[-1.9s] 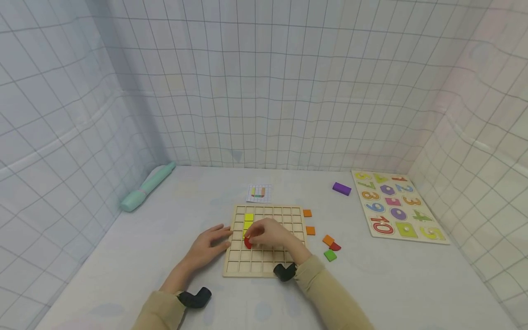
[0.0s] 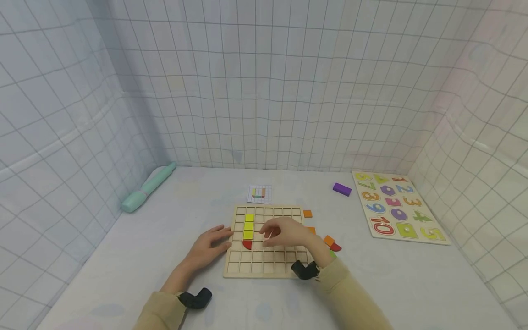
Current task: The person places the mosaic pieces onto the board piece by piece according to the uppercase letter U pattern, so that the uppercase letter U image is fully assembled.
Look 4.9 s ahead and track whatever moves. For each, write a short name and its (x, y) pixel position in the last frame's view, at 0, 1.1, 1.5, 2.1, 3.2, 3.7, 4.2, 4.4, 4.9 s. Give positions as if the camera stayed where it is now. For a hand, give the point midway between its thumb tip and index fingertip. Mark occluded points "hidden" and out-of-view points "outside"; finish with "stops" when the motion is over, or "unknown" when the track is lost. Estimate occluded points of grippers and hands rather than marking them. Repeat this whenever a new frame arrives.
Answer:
green square tile: hidden (320, 271) (320, 271) (320, 271) (319, 271) (319, 269) (318, 268) (319, 265) (319, 255)
right hand: (254, 239) (305, 242) (309, 251) (310, 260) (309, 268) (309, 268) (310, 267) (311, 265) (310, 256)

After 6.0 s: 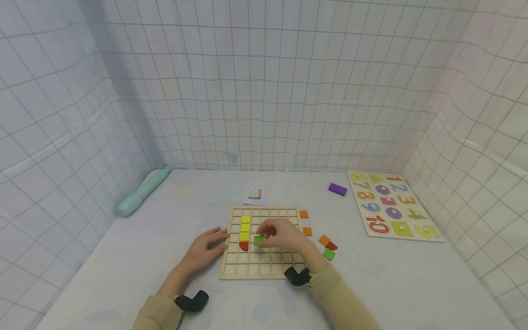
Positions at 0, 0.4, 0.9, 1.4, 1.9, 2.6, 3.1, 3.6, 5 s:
right hand: (249, 240) (244, 243) (244, 245) (251, 242) (275, 232) (299, 236) (308, 241) (311, 245) (317, 252)

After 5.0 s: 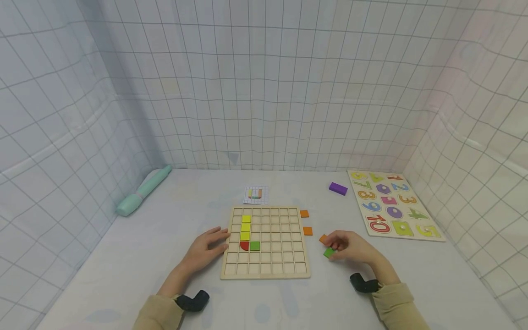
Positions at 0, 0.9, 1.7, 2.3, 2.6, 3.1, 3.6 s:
green square tile: (329, 253) (329, 253) (325, 252) (323, 246) (315, 242) (290, 239) (272, 241)
right hand: (317, 251) (319, 252) (317, 251) (315, 246) (307, 242) (282, 240) (264, 242)

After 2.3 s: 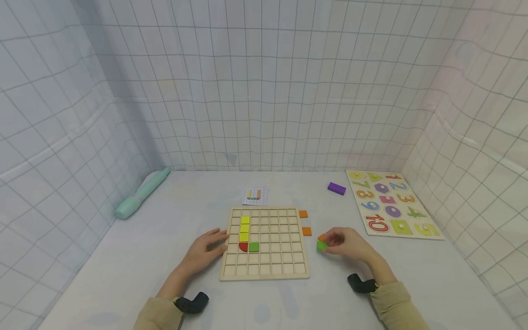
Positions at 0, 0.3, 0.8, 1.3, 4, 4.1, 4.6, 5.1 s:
green square tile: (322, 246) (314, 242) (289, 240) (271, 242) (265, 247) stops
right hand: (315, 247) (306, 242) (282, 241) (263, 243) (316, 223) (317, 223) (320, 228) (323, 232)

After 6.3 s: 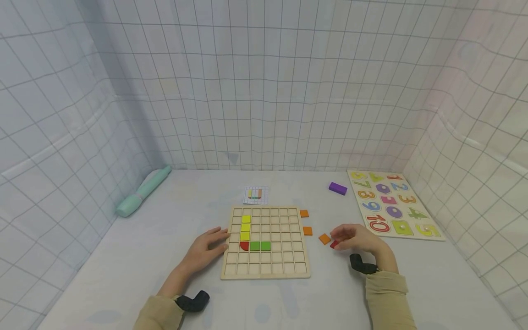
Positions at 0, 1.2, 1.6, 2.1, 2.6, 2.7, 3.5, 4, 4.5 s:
red quarter-circle tile: (335, 245) (334, 243) (334, 242) (333, 229) (303, 220) (298, 222) (276, 243) stops
right hand: (325, 241) (324, 243) (325, 243) (322, 231) (296, 218) (290, 219) (269, 239) stops

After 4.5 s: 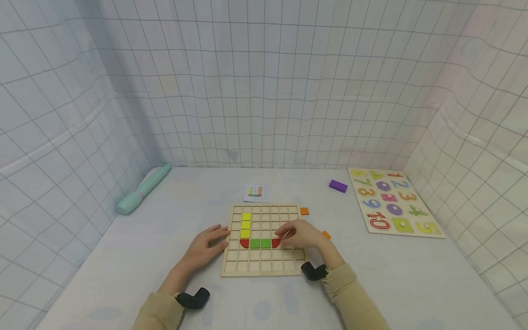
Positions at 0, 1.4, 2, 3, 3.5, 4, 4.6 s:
right hand: (269, 240) (304, 216) (309, 220) (312, 226) (314, 230) stops

